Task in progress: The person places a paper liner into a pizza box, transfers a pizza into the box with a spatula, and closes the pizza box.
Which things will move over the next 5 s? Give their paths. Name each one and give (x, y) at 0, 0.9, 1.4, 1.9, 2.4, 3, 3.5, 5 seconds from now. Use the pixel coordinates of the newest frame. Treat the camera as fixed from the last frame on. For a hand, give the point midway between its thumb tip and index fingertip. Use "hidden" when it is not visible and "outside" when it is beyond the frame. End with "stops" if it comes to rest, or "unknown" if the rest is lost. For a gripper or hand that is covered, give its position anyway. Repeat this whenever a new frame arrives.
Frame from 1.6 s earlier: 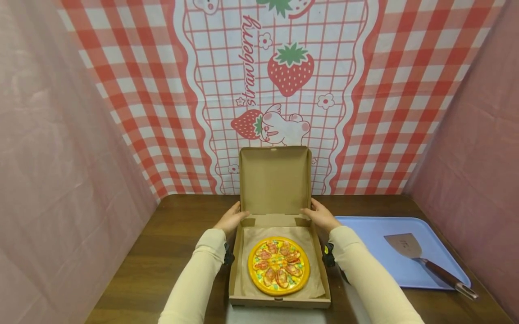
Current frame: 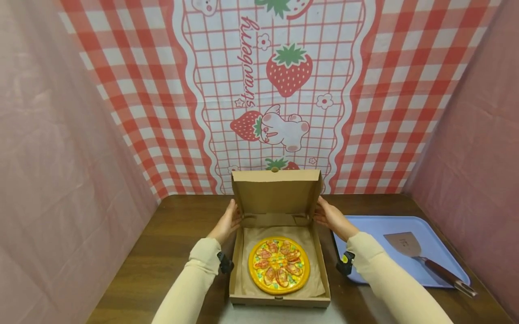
cardboard pizza box with hinged lid: (277, 194) (278, 200) (279, 210) (279, 221) (280, 226) (280, 233) stops
left hand: (241, 202) (240, 205) (240, 211) (240, 217) (240, 231) (238, 237) (234, 243) (245, 250)
right hand: (321, 198) (320, 200) (324, 210) (324, 218) (327, 223) (329, 230) (330, 240) (324, 250)

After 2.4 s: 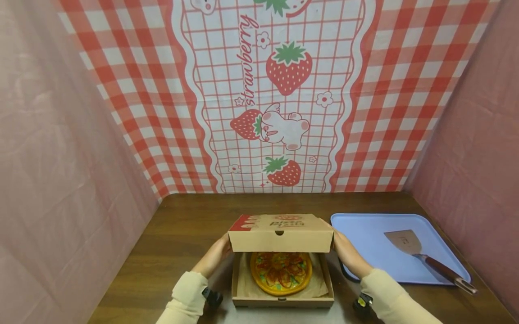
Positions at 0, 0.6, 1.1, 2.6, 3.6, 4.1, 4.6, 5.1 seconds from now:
cardboard pizza box with hinged lid: (280, 224) (280, 231) (280, 232) (279, 233) (280, 242) stops
left hand: (240, 229) (239, 236) (235, 241) (245, 249) (247, 259) (246, 264) unknown
right hand: (327, 221) (329, 228) (331, 238) (324, 248) (322, 259) (322, 265) stops

